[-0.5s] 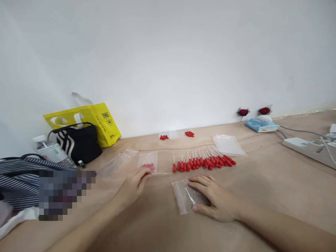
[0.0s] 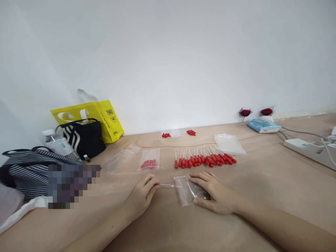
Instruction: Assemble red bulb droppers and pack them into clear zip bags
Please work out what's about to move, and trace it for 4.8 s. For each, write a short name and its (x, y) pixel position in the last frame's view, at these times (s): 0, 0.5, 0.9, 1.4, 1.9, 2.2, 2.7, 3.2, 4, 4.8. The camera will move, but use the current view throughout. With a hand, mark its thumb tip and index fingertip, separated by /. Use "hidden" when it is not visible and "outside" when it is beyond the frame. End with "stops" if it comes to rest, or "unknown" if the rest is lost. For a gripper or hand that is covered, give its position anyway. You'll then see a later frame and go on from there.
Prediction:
red bulb dropper: (164, 185) (184, 190) (190, 189) (188, 191) (189, 188) stops
red bulb dropper: (176, 160) (176, 160) (176, 160) (176, 160) (176, 159) (171, 157) (150, 186) (162, 184) (188, 182) (187, 183)
red bulb dropper: (180, 159) (180, 159) (180, 159) (180, 159) (180, 159) (180, 159) (180, 159) (180, 159) (180, 159) (152, 176)
left hand: (157, 185)/(160, 189) (183, 192)/(183, 181) (177, 192)/(183, 175) (180, 189)/(178, 176) (181, 167)/(175, 161) (168, 164)/(166, 157) (138, 190)/(146, 188) (151, 186)/(158, 186) (170, 176)/(175, 170) (142, 179)/(143, 179)
right hand: (196, 204)/(188, 181) (195, 203)/(188, 182) (204, 204)/(193, 177) (201, 203)/(192, 180) (200, 199)/(191, 180) (200, 199)/(191, 180) (200, 199)/(192, 180) (200, 199)/(192, 180) (203, 201)/(193, 179) (202, 202)/(191, 179)

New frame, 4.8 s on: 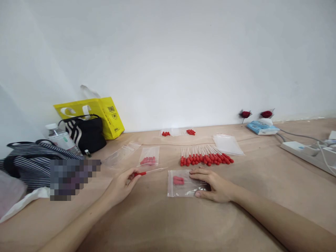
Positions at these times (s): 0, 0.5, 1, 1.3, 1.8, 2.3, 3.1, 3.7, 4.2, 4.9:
red bulb dropper: (150, 172) (154, 185) (149, 181) (150, 181) (176, 186) (187, 186) stops
red bulb dropper: (182, 157) (182, 157) (182, 157) (182, 157) (182, 157) (182, 157) (164, 154) (153, 177) (170, 174) (181, 174)
left hand: (141, 175)/(142, 175) (144, 184)/(147, 186) (138, 179)/(140, 180) (138, 180)/(141, 181) (166, 187)/(169, 186) (170, 179)/(170, 175) (160, 161)/(161, 159) (145, 178)/(149, 179) (163, 173)/(165, 174) (171, 173)/(178, 173)

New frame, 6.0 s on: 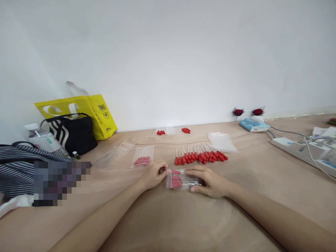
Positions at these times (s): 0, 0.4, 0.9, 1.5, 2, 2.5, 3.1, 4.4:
clear zip bag: (183, 180) (179, 180) (180, 179) (180, 180) (180, 180) (180, 180) (181, 180) (160, 189)
red bulb dropper: (183, 182) (179, 179) (180, 179) (180, 179) (179, 180) (180, 179) (181, 179) (159, 191)
red bulb dropper: (183, 178) (179, 175) (179, 175) (180, 175) (179, 175) (180, 175) (180, 176) (158, 187)
red bulb dropper: (183, 185) (179, 183) (179, 182) (179, 183) (179, 183) (180, 182) (181, 183) (160, 194)
red bulb dropper: (181, 174) (179, 172) (180, 171) (180, 172) (180, 172) (180, 172) (179, 172) (157, 183)
red bulb dropper: (177, 157) (177, 157) (176, 157) (145, 174) (149, 186) (168, 186) (177, 187) (161, 199)
left hand: (169, 171)/(167, 174) (168, 162)/(171, 162) (180, 154)/(178, 153) (138, 177)/(144, 177) (140, 188)/(149, 187) (164, 193)/(162, 185) (168, 187)/(163, 183) (157, 183)/(149, 180)
right hand: (192, 193)/(183, 174) (194, 195)/(185, 175) (194, 193)/(184, 176) (194, 192)/(184, 176) (194, 193)/(185, 176) (194, 193)/(185, 176) (194, 192)/(185, 175) (195, 202)/(182, 179)

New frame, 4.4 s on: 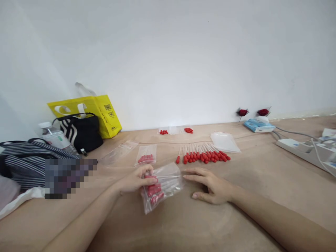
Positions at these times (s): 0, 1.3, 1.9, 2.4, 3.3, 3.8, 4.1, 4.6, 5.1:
clear zip bag: (162, 186) (154, 151) stops
clear zip bag: (114, 154) hidden (148, 183) (157, 188) (177, 185) (178, 184) (178, 185) (179, 186) (182, 184)
red bulb dropper: (179, 155) (179, 155) (178, 152) (178, 155) (207, 166) (191, 181) (183, 187) (182, 187) (185, 185)
right hand: (196, 200)/(183, 178) (189, 177)/(184, 173) (173, 166)/(174, 168) (182, 159)/(175, 157) (218, 155)/(213, 156) (201, 179)/(199, 178) (194, 184)/(196, 185) (196, 178)/(197, 180) (202, 157)/(203, 158)

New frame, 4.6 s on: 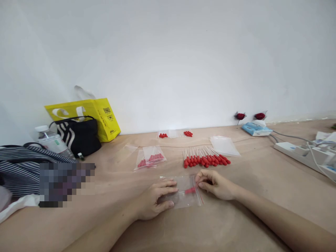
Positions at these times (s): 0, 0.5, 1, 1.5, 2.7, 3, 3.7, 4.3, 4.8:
red bulb dropper: (225, 159) (223, 158) (218, 155) (202, 176) (185, 187) (185, 188) stops
red bulb dropper: hidden hidden hidden hidden (220, 160) (215, 157) (207, 169) (187, 183) (186, 185)
left hand: (173, 204)/(180, 191) (173, 199)/(179, 189) (172, 201)/(180, 190) (173, 201)/(178, 182) (173, 199)/(179, 184) (173, 200)/(179, 185) (172, 200)/(178, 182) unknown
right hand: (197, 183)/(198, 185) (202, 161)/(204, 162) (227, 149)/(222, 153) (212, 169)/(209, 171) (212, 161)/(206, 158) (212, 157)/(209, 155) (217, 159)/(215, 162) (194, 179)/(195, 181) (208, 164)/(206, 161)

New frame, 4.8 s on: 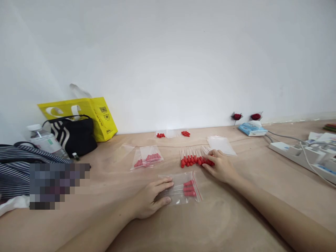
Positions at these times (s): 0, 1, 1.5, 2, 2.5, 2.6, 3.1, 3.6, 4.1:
red bulb dropper: (213, 159) (211, 163) (200, 170) (183, 180) (179, 182) stops
red bulb dropper: hidden hidden hidden hidden hidden hidden (217, 158) (213, 152) (207, 167)
left hand: (169, 200)/(175, 185) (168, 199)/(174, 185) (168, 199)/(172, 179) (169, 199)/(173, 178) (170, 200)/(175, 182) stops
right hand: (205, 163)/(203, 160) (221, 155)/(218, 158) (209, 164)/(207, 166) (189, 177)/(190, 178) (191, 183)/(190, 175) (192, 181)/(190, 174) (200, 164)/(200, 162) (224, 149)/(220, 153) (216, 158)/(214, 165)

